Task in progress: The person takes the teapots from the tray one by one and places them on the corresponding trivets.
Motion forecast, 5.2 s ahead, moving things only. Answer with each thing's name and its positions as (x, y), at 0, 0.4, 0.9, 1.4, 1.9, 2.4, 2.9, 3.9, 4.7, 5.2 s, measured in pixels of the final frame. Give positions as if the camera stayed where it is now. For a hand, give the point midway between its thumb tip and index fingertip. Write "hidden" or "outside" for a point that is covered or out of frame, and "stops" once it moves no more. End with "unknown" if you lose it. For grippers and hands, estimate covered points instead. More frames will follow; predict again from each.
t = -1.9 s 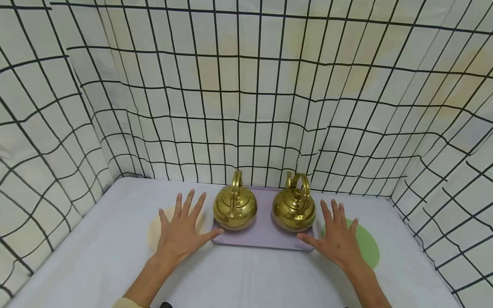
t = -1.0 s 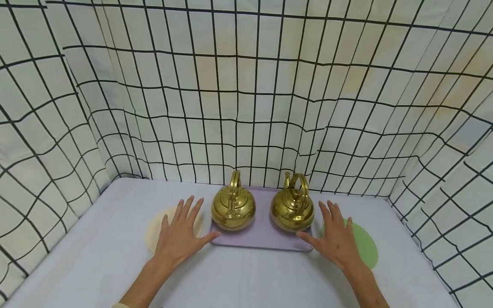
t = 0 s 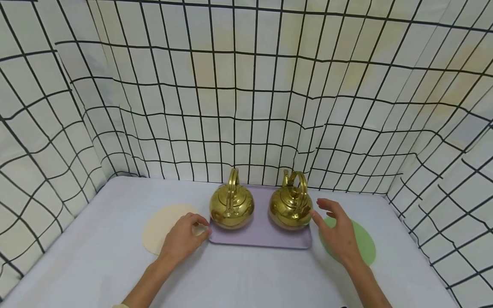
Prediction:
gold metal teapot: (290, 206) (290, 206) (290, 206) (290, 206) (290, 206) (290, 206) (290, 205) (292, 206) (298, 207) (304, 206)
right hand: (304, 205) (302, 204) (299, 200) (295, 197) (293, 196) (292, 194) (291, 194) (292, 194) (298, 193) (304, 195)

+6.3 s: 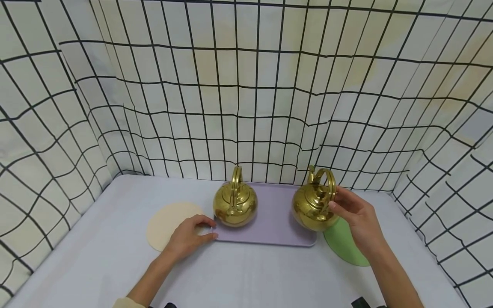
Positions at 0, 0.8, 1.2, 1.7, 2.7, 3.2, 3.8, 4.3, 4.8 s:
gold metal teapot: (315, 206) (323, 207) (327, 207) (332, 209) (341, 212) (345, 214) (350, 217) (354, 221) (356, 224)
right hand: (318, 194) (326, 194) (330, 196) (335, 197) (344, 199) (348, 201) (354, 204) (360, 205) (362, 208)

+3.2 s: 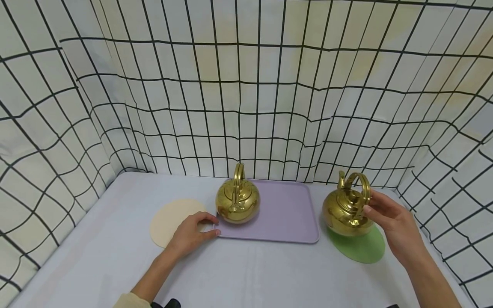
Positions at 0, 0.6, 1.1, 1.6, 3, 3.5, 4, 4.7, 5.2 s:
gold metal teapot: (348, 211) (353, 214) (357, 218) (359, 221) (362, 227) stops
right hand: (351, 198) (357, 201) (364, 202) (365, 206) (372, 215) unknown

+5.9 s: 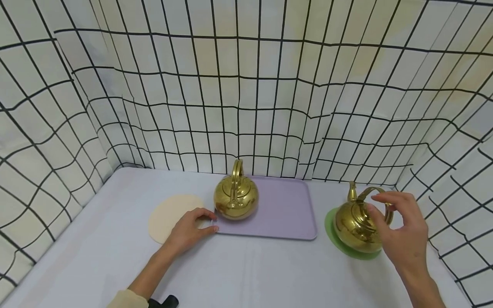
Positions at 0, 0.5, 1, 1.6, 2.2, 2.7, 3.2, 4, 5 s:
right hand: (360, 202) (341, 203) (328, 203) (313, 205) (305, 208) (299, 211) (294, 213) (286, 224) (284, 232)

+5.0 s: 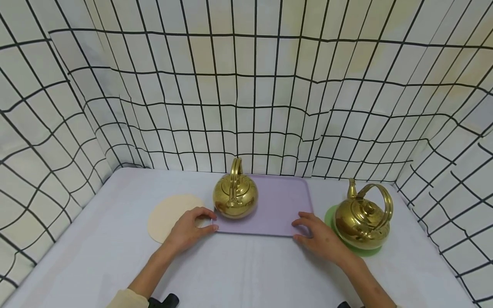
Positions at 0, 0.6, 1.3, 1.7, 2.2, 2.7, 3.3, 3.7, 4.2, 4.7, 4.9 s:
left hand: (208, 222) (208, 222) (201, 206) (201, 196) (205, 190) (207, 188) (212, 188) (218, 188) (222, 186) stops

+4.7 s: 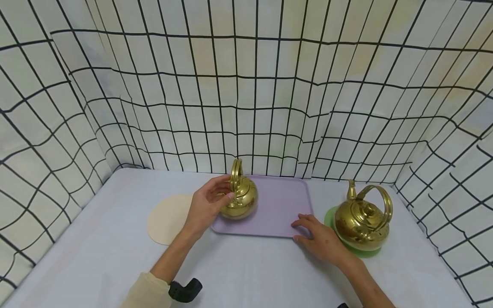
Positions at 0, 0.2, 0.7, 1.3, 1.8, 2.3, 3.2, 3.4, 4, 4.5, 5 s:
gold metal teapot: (236, 196) (236, 196) (235, 196) (235, 196) (234, 198) (231, 195) (222, 195) (219, 195) (211, 197) (205, 199) (200, 201)
left hand: (224, 187) (224, 186) (225, 184) (225, 184) (223, 184) (218, 182) (205, 180) (203, 181) (191, 181) (186, 183) (180, 185)

